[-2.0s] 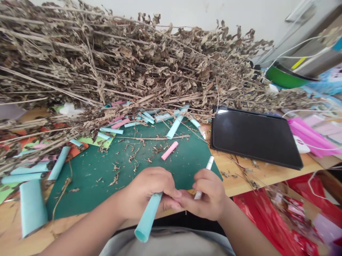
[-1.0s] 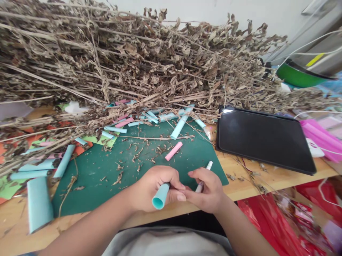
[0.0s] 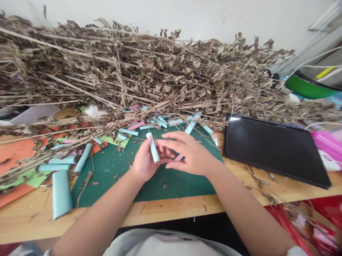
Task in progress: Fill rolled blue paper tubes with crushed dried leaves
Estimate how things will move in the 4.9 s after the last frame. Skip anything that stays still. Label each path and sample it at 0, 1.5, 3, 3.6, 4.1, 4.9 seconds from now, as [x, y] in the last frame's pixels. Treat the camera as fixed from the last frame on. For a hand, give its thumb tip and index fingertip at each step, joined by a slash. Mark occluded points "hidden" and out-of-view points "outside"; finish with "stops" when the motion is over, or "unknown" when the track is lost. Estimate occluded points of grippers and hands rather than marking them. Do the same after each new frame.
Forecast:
rolled light blue paper tube: [153, 148] [166, 158] [172, 144] [175, 146] [173, 145] [146, 125]
right hand: [167, 166]/[159, 143] [168, 170]/[166, 149] [180, 141]/[183, 141] [183, 142]/[187, 142] [180, 142]/[179, 129] [168, 156]/[167, 154]

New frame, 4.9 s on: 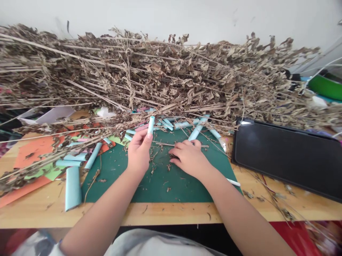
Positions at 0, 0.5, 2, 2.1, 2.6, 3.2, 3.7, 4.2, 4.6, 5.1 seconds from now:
rolled light blue paper tube: [151, 128] [176, 160] [182, 172] [183, 172] [183, 171] [184, 171] [184, 173] stops
thin white stick: [230, 181] [230, 181] [230, 181] [230, 181] [230, 181] [230, 181] [230, 181] [230, 181] [206, 164] [227, 169]
left hand: [152, 134]/[153, 132] [177, 166]/[176, 166] [187, 180]/[184, 176] [187, 179]/[185, 176] [185, 178]/[184, 177] [187, 180]/[185, 176] [188, 182]/[185, 177] stops
right hand: [172, 159]/[171, 157] [182, 146]/[182, 147] [185, 169]/[186, 171] [185, 170]/[186, 171] [184, 178]/[179, 170] [189, 170]/[186, 172] [186, 171]/[186, 173] [201, 171]/[193, 164] [203, 164]/[203, 164] unknown

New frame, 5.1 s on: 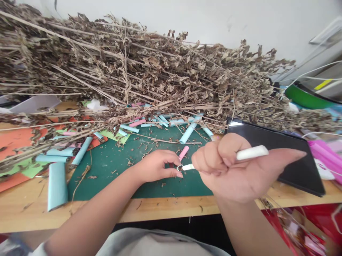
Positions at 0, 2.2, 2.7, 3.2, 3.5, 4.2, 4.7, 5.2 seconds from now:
rolled light blue paper tube: [180, 169] [176, 163] [167, 148] [180, 171] [180, 171] [181, 172] [179, 172] [164, 158]
thin white stick: [224, 159] [263, 154] [233, 176] stops
left hand: [183, 178]/[180, 172] [177, 172]/[176, 167] [173, 154]/[172, 150] [182, 180]/[178, 175] [183, 180]/[177, 175] [183, 180]/[178, 176] [182, 179]/[179, 177] [170, 162]/[166, 151]
right hand: [314, 132]/[235, 168] [276, 149]/[255, 188] [187, 158]/[188, 153] [190, 162]/[188, 160] [186, 167]/[185, 172] [194, 175]/[185, 169] [194, 180]/[184, 171] [192, 138]/[188, 130]

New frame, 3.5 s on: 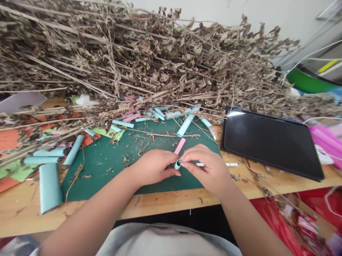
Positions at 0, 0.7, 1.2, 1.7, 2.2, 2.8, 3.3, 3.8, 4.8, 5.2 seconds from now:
rolled light blue paper tube: [178, 165] [179, 166] [177, 166] [161, 153] [157, 152] stops
small bunch of dried leafy stalks: [84, 123] [84, 123] [84, 123] [84, 123] [91, 120] [92, 119] [110, 126] [115, 127] [112, 122] [108, 118]
left hand: [181, 174]/[175, 169] [181, 174]/[176, 170] [180, 173]/[177, 172] [166, 156]/[162, 145] [129, 106]/[123, 103] [53, 132]/[54, 125] [57, 153]/[65, 149] [67, 148]/[68, 152] [29, 122]/[33, 123] [23, 112]/[23, 114]
right hand: [183, 162]/[182, 166] [192, 169]/[182, 164] [192, 175]/[181, 166] [189, 130]/[185, 122] [202, 138]/[197, 129] [185, 122]/[183, 109] [151, 119]/[144, 114] [146, 122]/[142, 117] [147, 127]/[143, 123] [148, 128]/[143, 127]

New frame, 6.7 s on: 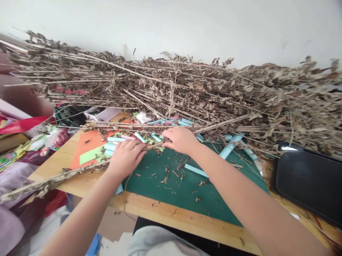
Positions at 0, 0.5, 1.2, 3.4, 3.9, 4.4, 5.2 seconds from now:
small bunch of dried leafy stalks: [151, 147] [163, 143] [153, 154] [174, 138] [168, 150] [180, 158] [197, 170]
left hand: [144, 151]/[143, 147] [149, 143]/[145, 146] [148, 135]/[145, 135] unknown
right hand: [163, 146]/[166, 139] [183, 146]/[181, 139] [166, 154]/[164, 153] [212, 138]/[208, 128] [228, 159]/[226, 158] [337, 199]/[316, 181] [190, 167]/[188, 168]

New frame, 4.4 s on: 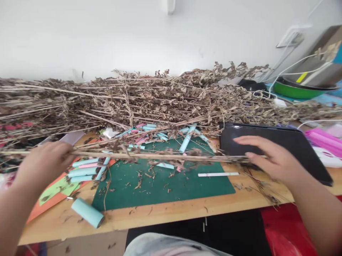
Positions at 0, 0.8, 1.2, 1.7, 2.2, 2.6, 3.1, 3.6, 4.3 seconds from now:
small bunch of dried leafy stalks: [142, 161] [160, 167] [159, 165] [157, 165] [158, 163] [140, 164] [139, 162] [141, 175] [146, 187]
right hand: [239, 153]/[228, 145] [153, 166]/[154, 167] [152, 163]/[154, 166] [113, 169]/[114, 164] [118, 164]/[117, 164] [119, 164]/[124, 166] [117, 165]/[123, 165] [118, 176]/[123, 177] [138, 185]/[135, 190]

